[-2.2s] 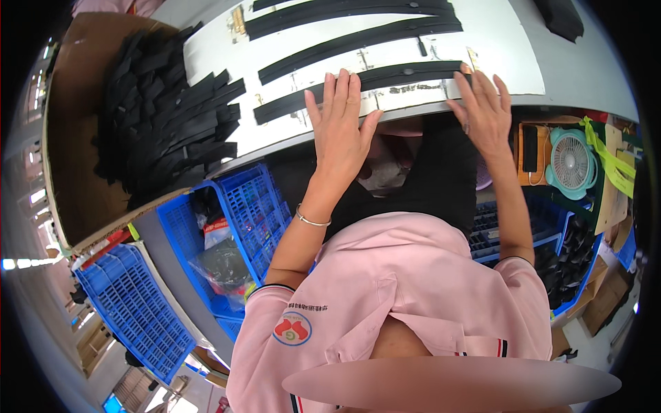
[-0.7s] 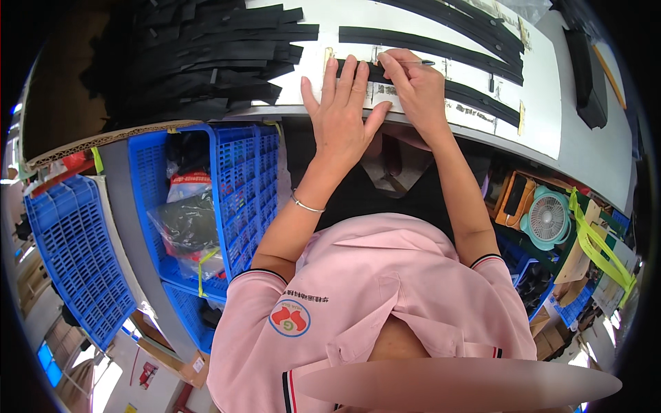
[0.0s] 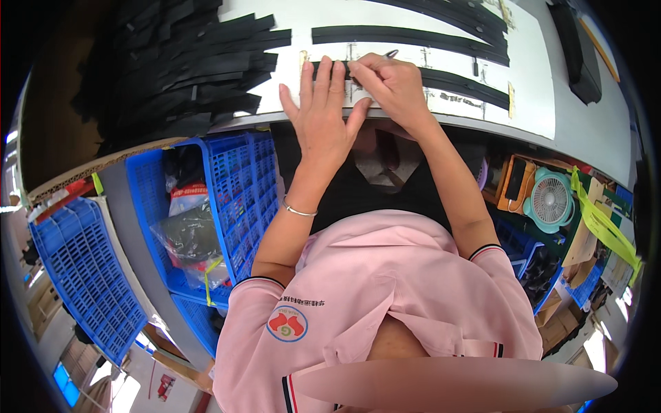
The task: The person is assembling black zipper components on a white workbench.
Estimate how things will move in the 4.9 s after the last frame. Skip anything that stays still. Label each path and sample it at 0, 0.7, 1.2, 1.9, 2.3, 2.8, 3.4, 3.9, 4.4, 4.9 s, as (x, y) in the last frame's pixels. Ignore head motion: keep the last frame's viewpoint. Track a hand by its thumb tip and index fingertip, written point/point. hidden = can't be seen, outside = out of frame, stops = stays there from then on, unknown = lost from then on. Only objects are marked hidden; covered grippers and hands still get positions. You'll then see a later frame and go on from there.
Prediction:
black zipper strip: (415, 76) (415, 76) (415, 76) (415, 76) (415, 76) (415, 76) (415, 76) (416, 29) stops
black zipper strip: hidden hidden hidden hidden hidden hidden hidden hidden (210, 42) (373, 63)
silver marking pen: (377, 62) (454, 68) (451, 68) (469, 80) (509, 90) (495, 87) (492, 89) (512, 101) (511, 100) (495, 111)
left hand: (365, 103)/(341, 69) (362, 104)/(335, 69) (413, 83)/(413, 76) (410, 83)/(407, 77) (430, 88)/(429, 82) (466, 96)/(467, 91) (463, 96)/(466, 89) (444, 44)/(448, 20) (266, 58)/(271, 37) (435, 93)/(435, 71)
right hand: (354, 68)/(354, 69) (434, 57)/(430, 64) (430, 57)/(429, 63) (447, 75)/(441, 80) (494, 76)/(485, 79) (481, 76)/(476, 79) (480, 82)/(475, 90) (497, 87)/(488, 87) (496, 84)/(488, 85) (484, 87)/(489, 73)

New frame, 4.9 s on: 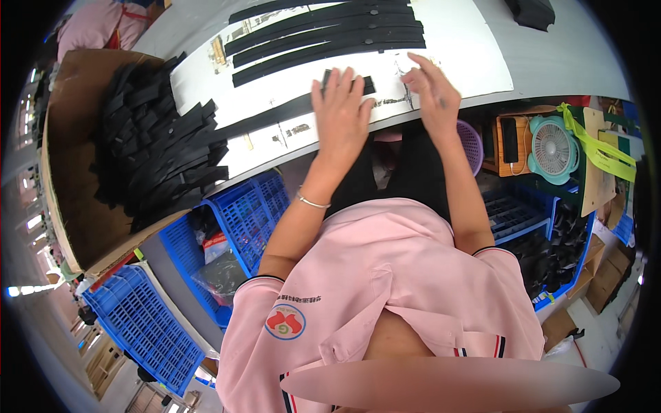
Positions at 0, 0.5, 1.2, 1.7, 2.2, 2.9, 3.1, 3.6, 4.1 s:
black zipper strip: (294, 107) (338, 97) stops
silver marking pen: (429, 93) (442, 111) (418, 105) (306, 96) (306, 102) (367, 78) (370, 78) (366, 78) (359, 85)
left hand: (366, 103)/(358, 83) (355, 129)/(329, 97) (312, 144)/(272, 124) unknown
right hand: (408, 74)/(406, 58) (429, 100)/(431, 78) (397, 87)/(391, 69) (285, 105)/(291, 106) (286, 111)/(290, 111) (342, 81)/(339, 85) (347, 78)/(349, 82) (345, 78)/(347, 81) (344, 89)/(348, 94)

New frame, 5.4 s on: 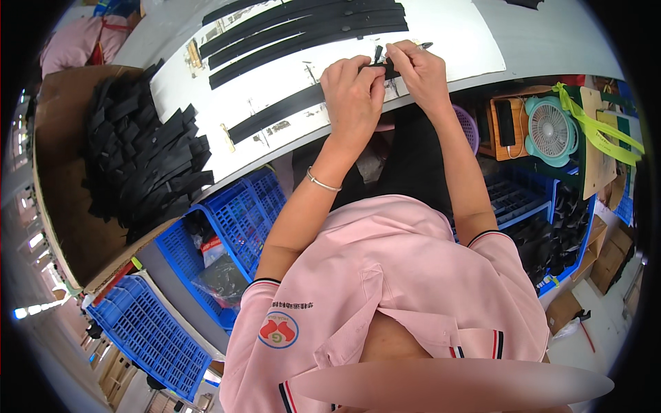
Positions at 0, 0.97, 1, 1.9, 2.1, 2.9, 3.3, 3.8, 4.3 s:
black zipper strip: (325, 92) (325, 74) (319, 67) (304, 46) stops
black zipper strip: hidden hidden hidden hidden (162, 166) (251, 130) (283, 100) (298, 86) (316, 89)
silver marking pen: (412, 54) (444, 61) (442, 59) (437, 53) (432, 52) (430, 54) (384, 130) (399, 97) (426, 92)
left hand: (380, 78)/(380, 71) (380, 90)/(370, 62) (378, 80)/(366, 52) (188, 138)/(159, 148) (189, 126)/(161, 137) (292, 103)/(287, 88) (326, 62)/(326, 58) (332, 82)/(329, 70) (307, 126)/(289, 102)
right hand: (388, 49)/(387, 52) (421, 51)/(412, 57) (421, 50)/(412, 57) (416, 46)/(408, 50) (416, 44)/(408, 48) (406, 46)/(399, 36) (367, 111)/(364, 98) (382, 90)/(382, 66) (407, 84)/(404, 59)

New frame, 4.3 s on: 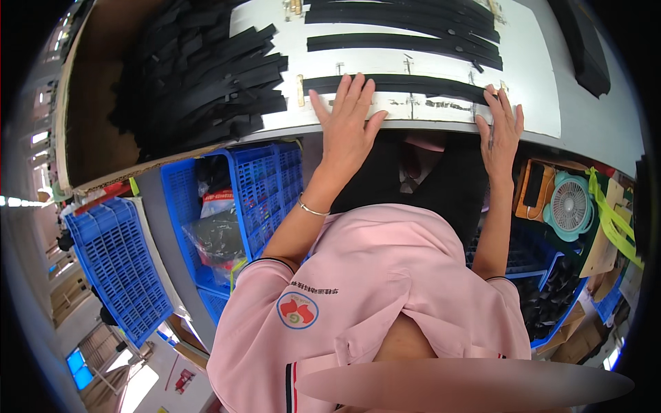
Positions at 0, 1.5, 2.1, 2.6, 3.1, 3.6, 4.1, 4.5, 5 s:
silver marking pen: (492, 129) (376, 75) (378, 79) (447, 75) (440, 77) (436, 81) (506, 90) (497, 87) (494, 91)
left hand: (380, 113)/(373, 84) (366, 121)/(339, 90) (364, 122)/(338, 92) (375, 124)/(347, 89) (415, 124)/(401, 90) (412, 122)/(400, 90) (407, 121)/(397, 90) (458, 99)/(458, 89) unknown
right hand: (478, 115)/(485, 93) (352, 72)/(355, 74) (358, 82)/(358, 87) (424, 66)/(422, 71) (419, 69)/(417, 74) (415, 78)/(417, 84) (488, 77)/(479, 80) (481, 75)/(474, 80) (478, 81)/(474, 86)

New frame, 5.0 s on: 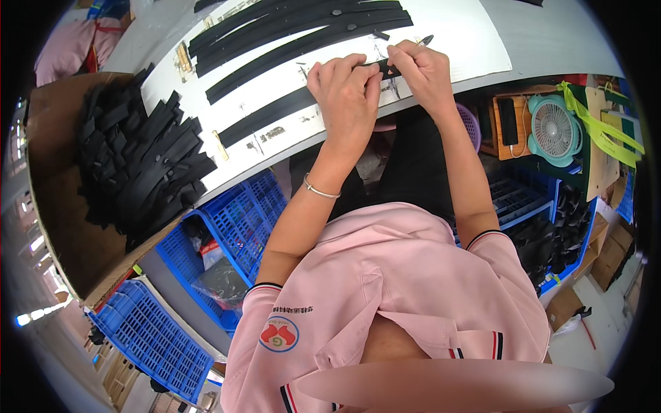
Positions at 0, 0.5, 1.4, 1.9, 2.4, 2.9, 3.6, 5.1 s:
black zipper strip: (316, 94) (313, 94) (302, 48) stops
black zipper strip: hidden hidden (172, 194) (252, 123) (291, 108) (318, 91) stops
silver marking pen: (413, 52) (417, 52) (438, 48) (434, 50) (404, 109) (437, 103) (281, 90) (345, 65)
right hand: (391, 49)/(390, 57) (398, 52)/(394, 59) (416, 39)/(406, 43) (402, 40)/(393, 29) (391, 90)/(387, 67) (427, 78)/(426, 57) (259, 101)/(260, 101) (320, 67)/(319, 72)

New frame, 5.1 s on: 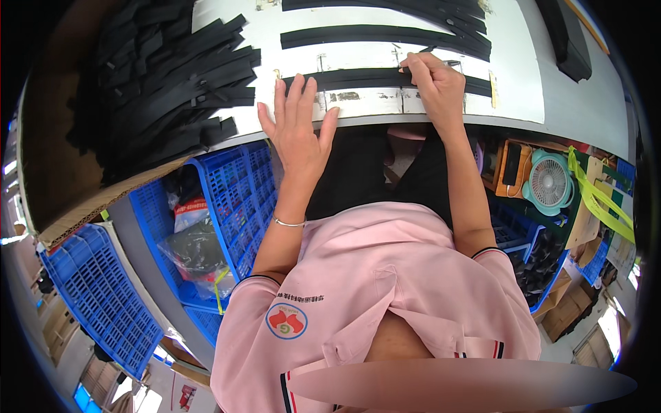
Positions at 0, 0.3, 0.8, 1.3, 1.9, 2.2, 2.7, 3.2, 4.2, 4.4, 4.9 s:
black zipper strip: (388, 77) (388, 77) (388, 77) (388, 77) (388, 77) (388, 77) (388, 77) (394, 78) (391, 36) stops
black zipper strip: hidden hidden hidden hidden hidden hidden hidden hidden (183, 97) (198, 96) (346, 81)
silver marking pen: (431, 65) (427, 63) (426, 63) (423, 71) (491, 77) (484, 76) (481, 80) (489, 85) (498, 82) (500, 82) (452, 121)
left hand: (334, 112)/(312, 84) (334, 113)/(311, 83) (391, 84)/(389, 75) (391, 84)/(388, 78) (390, 84)/(389, 77) (446, 85)/(446, 77) unknown
right hand: (409, 57)/(402, 61) (405, 57)/(401, 63) (403, 57)/(402, 63) (402, 68)/(402, 75) (477, 65)/(465, 67) (469, 64)/(459, 67) (467, 70)/(459, 75) (472, 74)/(463, 80) (486, 68)/(474, 65) (486, 67)/(475, 62) (442, 101)/(445, 83)

